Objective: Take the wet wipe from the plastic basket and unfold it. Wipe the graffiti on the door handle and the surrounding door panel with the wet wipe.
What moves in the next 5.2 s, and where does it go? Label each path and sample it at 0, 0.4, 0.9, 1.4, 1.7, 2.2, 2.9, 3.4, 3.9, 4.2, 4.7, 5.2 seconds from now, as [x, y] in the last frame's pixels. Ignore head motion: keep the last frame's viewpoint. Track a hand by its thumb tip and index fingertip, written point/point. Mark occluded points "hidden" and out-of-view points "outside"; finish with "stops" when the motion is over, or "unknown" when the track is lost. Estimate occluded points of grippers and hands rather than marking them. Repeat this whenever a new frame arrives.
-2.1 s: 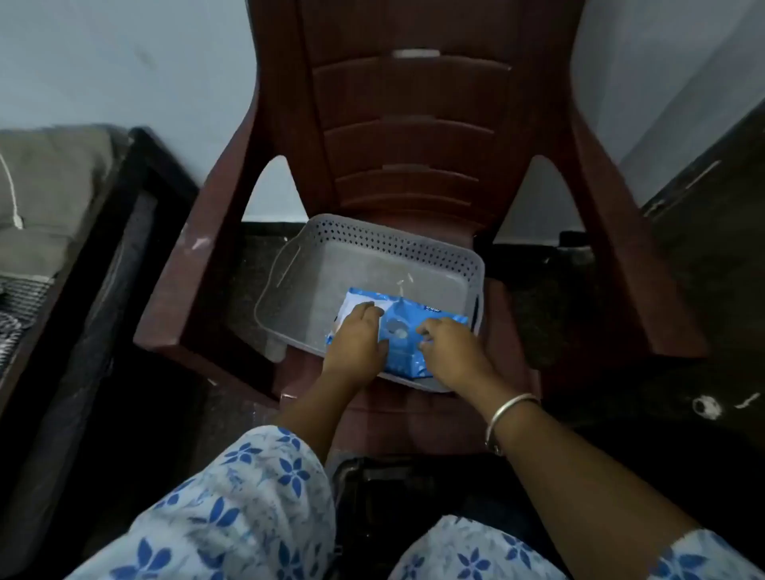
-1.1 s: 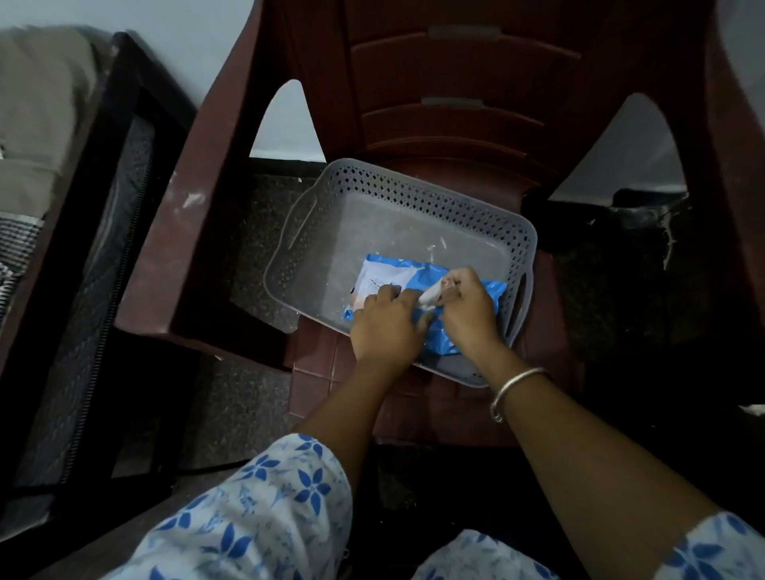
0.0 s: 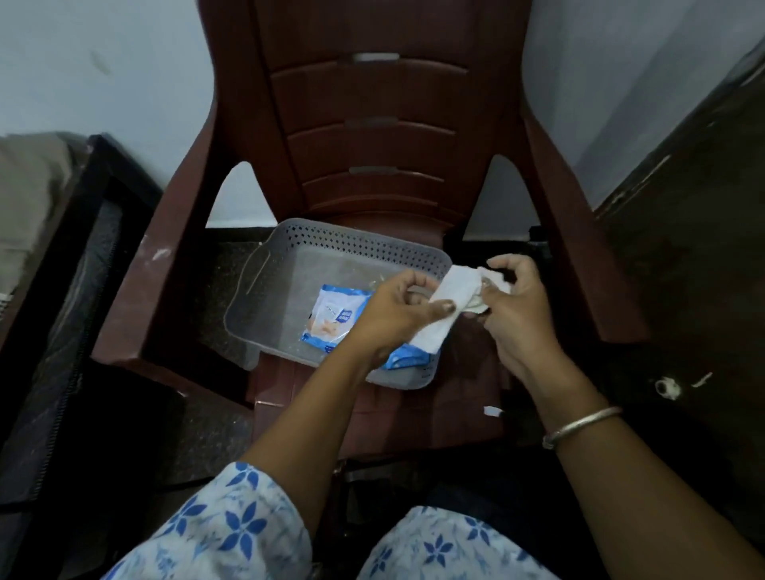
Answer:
white wet wipe: [458, 298] [718, 330] outside hidden hidden hidden hidden hidden hidden hidden hidden hidden
left hand: [450, 306]/[440, 294] [662, 331]/[675, 316] outside unknown
right hand: [480, 282]/[484, 263] [752, 336]/[758, 313] outside unknown

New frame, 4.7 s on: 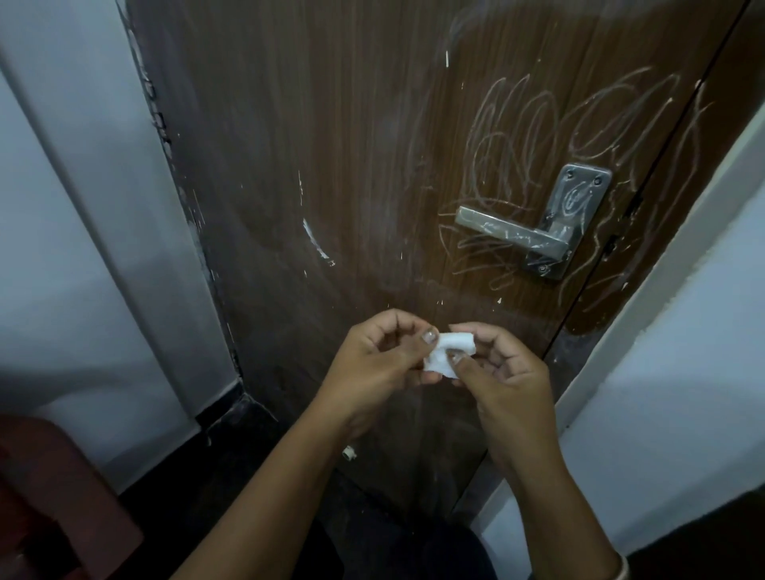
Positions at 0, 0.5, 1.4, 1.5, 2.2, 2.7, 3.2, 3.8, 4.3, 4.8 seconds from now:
white wet wipe: [449, 353] [573, 254] [562, 179] [561, 172] [554, 158] [554, 154] [573, 155] [626, 174] [620, 198] [594, 246]
left hand: [438, 337]/[441, 337] [505, 260]/[509, 233] [477, 231]/[484, 197] [477, 234]/[484, 200] [475, 237]/[486, 204] [473, 238]/[487, 205] [466, 245]/[489, 205] [472, 241]/[490, 212] [468, 250]/[485, 217] [463, 258]/[486, 213]
right hand: [447, 355]/[448, 330] [547, 257]/[604, 231] [585, 175]/[578, 152] [576, 193]/[573, 155] [577, 189]/[584, 144] [580, 165]/[580, 133] [591, 169]/[598, 143] [617, 182]/[633, 159] [611, 203]/[628, 186] [588, 248]/[602, 234]

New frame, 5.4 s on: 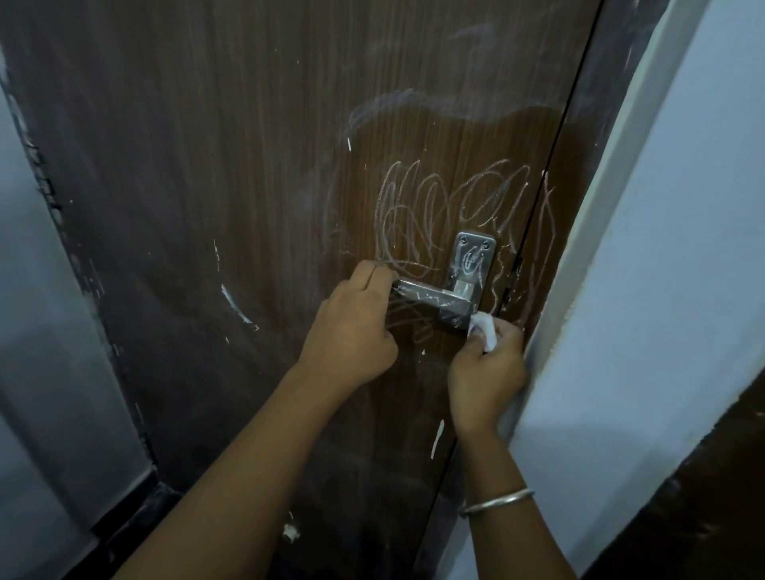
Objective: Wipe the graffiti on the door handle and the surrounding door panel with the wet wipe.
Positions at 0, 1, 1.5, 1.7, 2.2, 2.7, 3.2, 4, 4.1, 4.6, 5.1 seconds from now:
white wet wipe: [483, 329] [444, 335] [434, 331] [434, 330] [415, 308] [430, 274] [450, 235] [442, 268] [443, 262] [442, 274] [437, 292]
left hand: [381, 327]/[398, 277] [381, 329]/[395, 281] [380, 331]/[396, 279] [386, 330]/[397, 281] [455, 310]/[423, 308] [438, 273]/[442, 259] [454, 230]/[459, 227] [446, 256]/[453, 258] [448, 249]/[455, 251] [447, 266]/[446, 269] [442, 275]/[433, 285]
right hand: [483, 327]/[490, 314] [433, 327]/[441, 328] [425, 325]/[427, 329] [425, 323]/[422, 328] [417, 317]/[424, 305] [439, 322]/[478, 294] [460, 323]/[501, 302] [438, 333]/[478, 309] [436, 334]/[476, 310] [426, 340]/[448, 328] [412, 294]/[409, 294]

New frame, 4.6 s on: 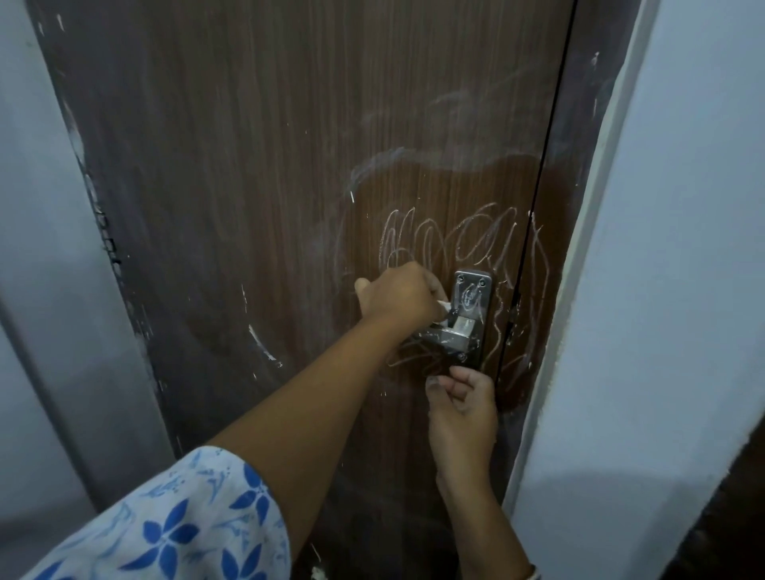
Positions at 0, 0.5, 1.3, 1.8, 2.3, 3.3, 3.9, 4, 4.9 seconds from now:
white wet wipe: [443, 311] [440, 329] [436, 355] [485, 363] [470, 281] [474, 280] [481, 292] [480, 306] [457, 302]
left hand: [448, 303]/[446, 307] [443, 312]/[436, 322] [423, 300]/[426, 318] [388, 295]/[402, 300] [376, 308]/[394, 308] [368, 319]/[391, 308] stops
right hand: [431, 377]/[450, 364] [416, 332]/[413, 331] [429, 348]/[421, 351] [489, 369]/[502, 345] [478, 291]/[483, 272] [485, 288]/[483, 277] [489, 298]/[488, 285] [487, 312]/[487, 302] [467, 301]/[470, 297]

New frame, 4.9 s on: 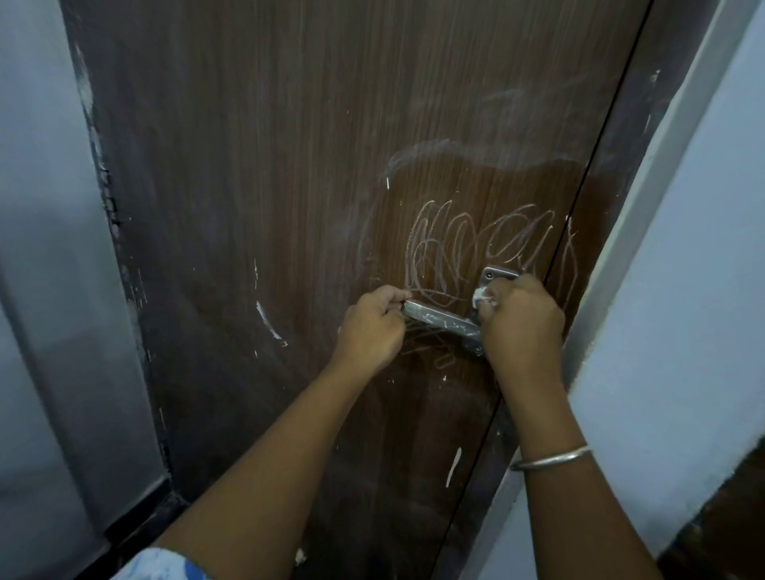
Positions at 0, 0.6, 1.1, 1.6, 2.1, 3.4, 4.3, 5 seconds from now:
white wet wipe: [482, 297] [481, 301] [491, 293] [510, 336] [505, 343] [451, 341] [490, 345] [492, 353]
right hand: [493, 297]/[495, 293] [494, 293]/[494, 286] [497, 294]/[500, 286] [506, 330]/[510, 325] [500, 338]/[504, 337] [457, 339]/[467, 340] [494, 340]/[503, 344] [498, 344]/[504, 349]

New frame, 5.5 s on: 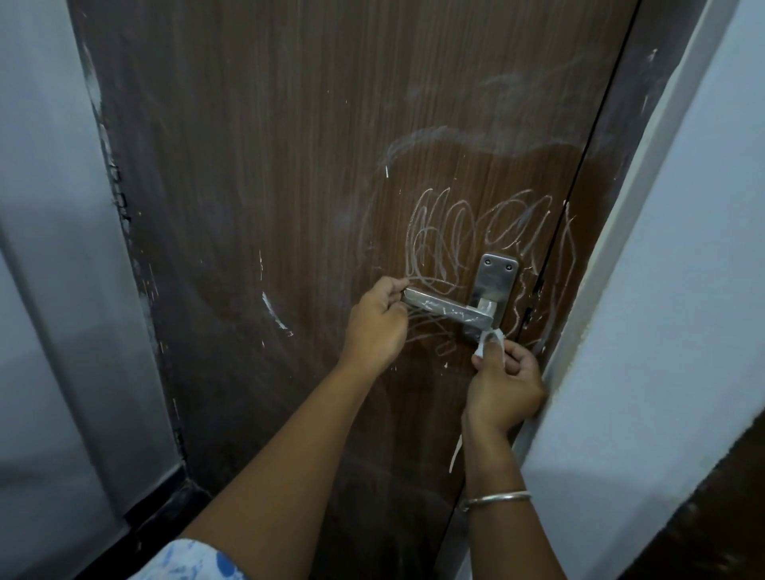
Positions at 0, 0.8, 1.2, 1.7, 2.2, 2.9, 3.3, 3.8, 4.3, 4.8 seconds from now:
white wet wipe: [491, 341] [481, 340] [468, 336] [463, 338] [485, 353] [483, 297] [480, 301] [479, 307] [478, 310] [455, 304]
right hand: [499, 335]/[504, 337] [487, 334]/[490, 337] [471, 333]/[475, 335] [467, 335]/[469, 337] [490, 350]/[491, 351] [503, 297]/[485, 278] [499, 304]/[475, 292] [497, 315]/[474, 299] [491, 323]/[471, 299] [464, 309]/[455, 294]

